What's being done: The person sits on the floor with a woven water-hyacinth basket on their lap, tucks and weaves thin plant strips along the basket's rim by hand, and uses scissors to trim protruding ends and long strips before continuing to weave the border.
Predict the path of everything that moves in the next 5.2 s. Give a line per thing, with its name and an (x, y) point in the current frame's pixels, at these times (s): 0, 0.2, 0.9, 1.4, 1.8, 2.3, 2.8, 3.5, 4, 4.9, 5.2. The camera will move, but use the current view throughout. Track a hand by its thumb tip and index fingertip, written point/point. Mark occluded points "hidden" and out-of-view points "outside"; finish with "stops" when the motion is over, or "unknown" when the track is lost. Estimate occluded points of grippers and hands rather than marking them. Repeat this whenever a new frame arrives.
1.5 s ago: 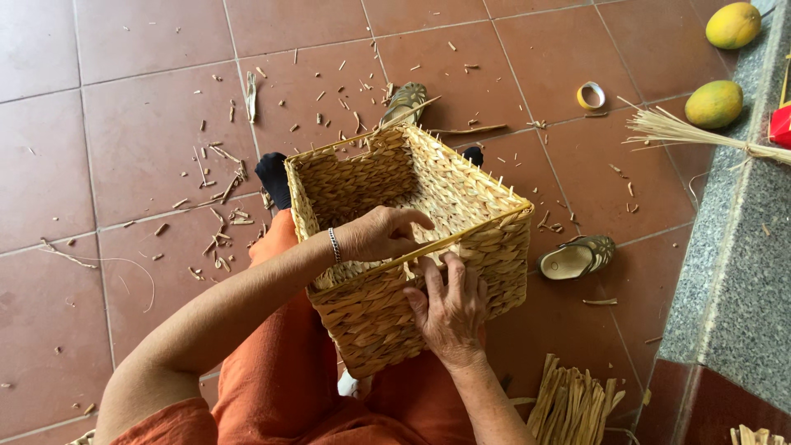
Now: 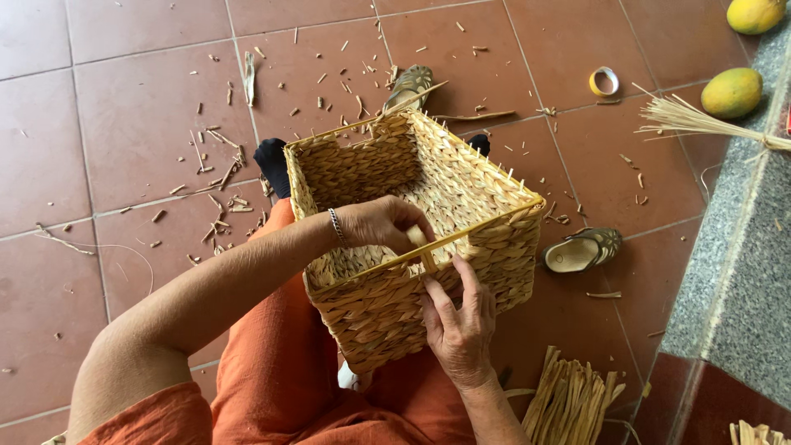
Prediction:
dried water-hyacinth strip: (423, 250) (422, 249) (425, 252) (426, 254) (429, 253) (427, 258) (428, 312) (436, 322) (428, 326) (408, 269) (403, 253)
left hand: (418, 250)/(430, 242) (416, 259)/(428, 250) (424, 259)/(435, 255) (425, 263)/(437, 254) (426, 259)/(438, 252) (417, 274)/(440, 259) (405, 251)/(423, 245) (371, 321)/(399, 282) (423, 336)/(438, 305) (408, 286)/(418, 264) (366, 273)/(363, 232)
right hand: (428, 296)/(430, 276) (428, 297)/(430, 276) (425, 289)/(441, 275) (432, 279)/(434, 280) (440, 289)/(443, 297) (428, 286)/(433, 291) (457, 347)/(463, 356) (465, 365)/(469, 377) (456, 294)/(453, 288) (422, 278)/(425, 267) (424, 264)/(429, 267)

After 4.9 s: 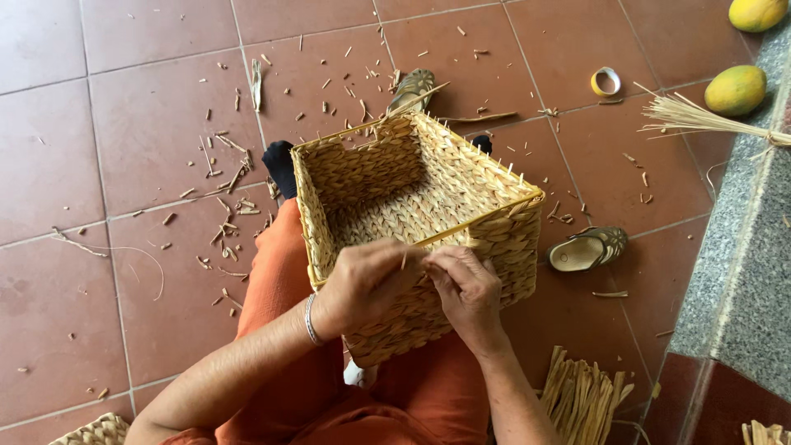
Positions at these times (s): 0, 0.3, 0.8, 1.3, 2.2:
dried water-hyacinth strip: (410, 257) (406, 244) (410, 238) stops
left hand: (411, 272)/(420, 250) (370, 259)/(366, 219) (357, 262)/(356, 238) (358, 261)/(358, 237) (391, 238)/(402, 231)

